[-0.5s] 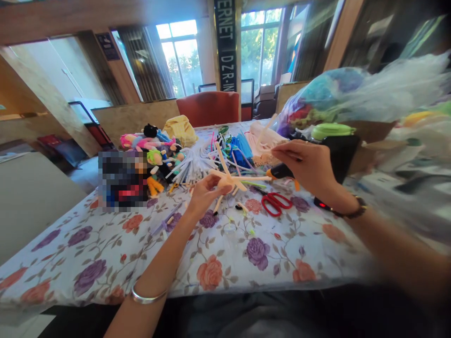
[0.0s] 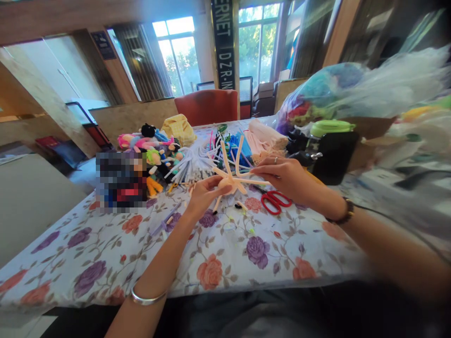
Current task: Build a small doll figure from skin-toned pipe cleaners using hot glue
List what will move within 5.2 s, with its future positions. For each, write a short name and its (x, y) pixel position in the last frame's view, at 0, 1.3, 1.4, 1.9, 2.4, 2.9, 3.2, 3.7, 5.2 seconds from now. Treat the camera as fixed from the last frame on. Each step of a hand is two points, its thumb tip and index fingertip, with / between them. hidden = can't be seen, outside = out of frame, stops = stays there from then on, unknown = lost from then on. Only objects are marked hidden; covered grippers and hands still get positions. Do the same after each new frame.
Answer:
peach pipe cleaner doll: (231, 180) (232, 181) (232, 181) (232, 182) (239, 190) (246, 202) stops
left hand: (232, 187)/(230, 180) (233, 190)/(232, 182) (233, 190)/(232, 181) (233, 191)/(232, 183) (238, 199)/(241, 187) (243, 210)/(253, 198) (244, 207)/(252, 198) (245, 209)/(253, 200) (243, 208)/(251, 195)
right hand: (258, 173)/(249, 177) (255, 178)/(242, 183) (255, 178)/(242, 182) (254, 179)/(244, 182) (258, 170)/(251, 168) (252, 180)/(241, 179) (250, 180)/(241, 179) (251, 181)/(243, 178) (252, 182)/(248, 180)

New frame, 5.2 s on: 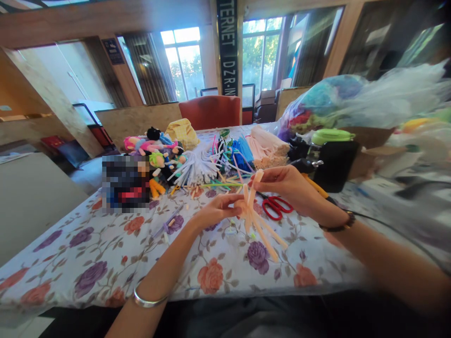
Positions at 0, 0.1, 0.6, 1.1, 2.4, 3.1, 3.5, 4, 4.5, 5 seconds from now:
peach pipe cleaner doll: (249, 207) (248, 208) (247, 207) (246, 203) (243, 193) (244, 192) (245, 192) (245, 192) (236, 185) (239, 188)
left hand: (246, 212)/(253, 200) (245, 211)/(252, 199) (244, 209)/(252, 198) (240, 201)/(245, 180) (239, 194)/(245, 183) (240, 193)/(244, 181) (243, 196)/(245, 182) (243, 195)/(244, 182) (236, 189)/(234, 177) (241, 193)/(238, 179)
right hand: (255, 187)/(251, 185) (256, 183)/(251, 181) (259, 177)/(255, 176) (261, 174)/(258, 171) (255, 183)/(251, 177) (248, 191)/(245, 184) (247, 189)/(246, 184) (248, 188)/(245, 183) (269, 160)/(257, 171) (248, 195)/(242, 188)

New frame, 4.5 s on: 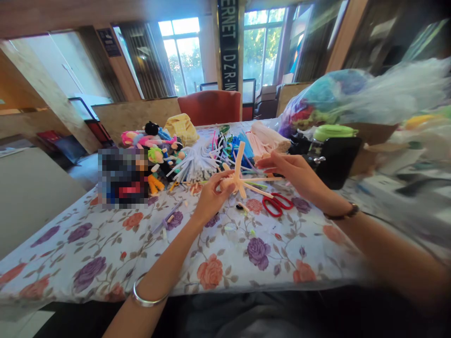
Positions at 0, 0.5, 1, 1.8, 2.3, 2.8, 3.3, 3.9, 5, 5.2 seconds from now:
peach pipe cleaner doll: (236, 181) (239, 184) (237, 190) (232, 201) (232, 203) (228, 207) (233, 203) (231, 206) stops
left hand: (236, 185)/(234, 172) (241, 189)/(238, 175) (240, 187)/(241, 184) (234, 195)/(233, 192) (230, 192)/(232, 188) (223, 178)/(219, 189) (221, 175)/(225, 173) (221, 173)/(221, 177) (219, 171)/(222, 169) (223, 174)/(222, 174)
right hand: (270, 156)/(258, 167) (247, 192)/(242, 185) (254, 191)/(242, 189) (251, 200)/(235, 203) (246, 202)/(234, 202) (243, 206)/(233, 206) (244, 202)/(238, 202) (242, 204)/(237, 204) stops

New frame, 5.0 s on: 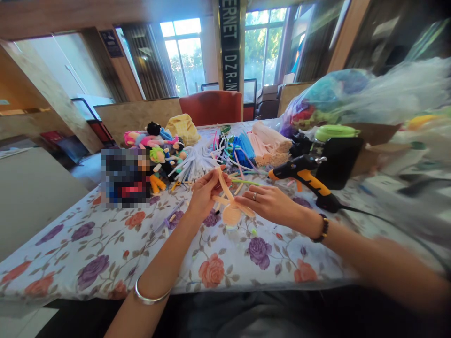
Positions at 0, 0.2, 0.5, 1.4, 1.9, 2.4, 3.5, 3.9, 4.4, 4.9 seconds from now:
peach pipe cleaner doll: (231, 203) (231, 205) (234, 196) (236, 191) (235, 190) (237, 190) (241, 195) (237, 190) (229, 182) (224, 180)
black and orange glue gun: (304, 170) (304, 170) (304, 170) (304, 170) (304, 170) (304, 170) (304, 170) (304, 170) (305, 164) (306, 160)
left hand: (221, 171)/(223, 169) (224, 174)/(224, 174) (228, 177)/(232, 172) (238, 186)/(238, 178) (240, 188)/(237, 187) (239, 189)/(241, 187) (247, 197)/(246, 196) (242, 190)/(241, 188) (232, 182)/(232, 181) (226, 175)/(224, 179)
right hand: (244, 203)/(238, 201) (244, 205)/(238, 204) (249, 197)/(243, 195) (251, 192)/(244, 189) (251, 192)/(243, 189) (254, 190)/(246, 187) (256, 174)/(258, 160) (266, 162)/(267, 146) unknown

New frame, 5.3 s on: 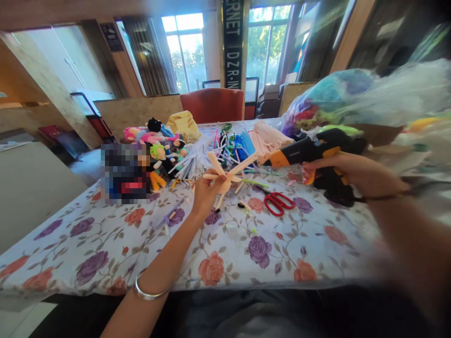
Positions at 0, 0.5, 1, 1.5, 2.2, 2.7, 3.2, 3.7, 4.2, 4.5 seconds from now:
black and orange glue gun: (310, 156) (296, 158) (288, 163) (286, 165) (288, 164) (289, 161) (293, 159) (295, 157) (298, 155) (300, 153)
right hand: (303, 166)/(306, 173) (282, 174)/(290, 180) (271, 177)/(283, 185) (271, 180)/(280, 188) (272, 179)/(281, 184) (275, 177)/(288, 185) (277, 175)/(289, 182) (278, 172)/(292, 181) (283, 169)/(296, 178) (284, 168)/(297, 176)

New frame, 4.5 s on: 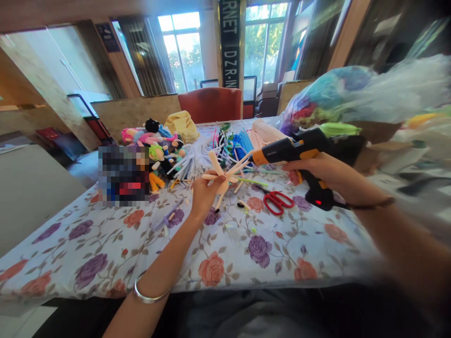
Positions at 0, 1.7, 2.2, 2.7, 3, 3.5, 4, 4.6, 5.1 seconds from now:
peach pipe cleaner doll: (223, 177) (224, 177) (222, 177) (221, 174) (219, 173) (226, 176) (236, 180) (241, 183) (242, 184)
black and orange glue gun: (299, 152) (310, 147) (322, 143) (308, 160) (302, 164) (301, 166) (311, 160) stops
left hand: (225, 176)/(225, 177) (225, 176)/(224, 177) (224, 176)/(220, 174) (222, 173)/(217, 174) (219, 171)/(216, 173) (227, 176)/(224, 173) (240, 185)/(236, 189) (243, 187)/(242, 195) (243, 189)/(243, 197)
right hand: (282, 167)/(296, 175) (288, 163)/(295, 167) (298, 160)/(304, 161) (287, 174)/(293, 174) (284, 177)/(289, 178) (290, 156)/(301, 166) unknown

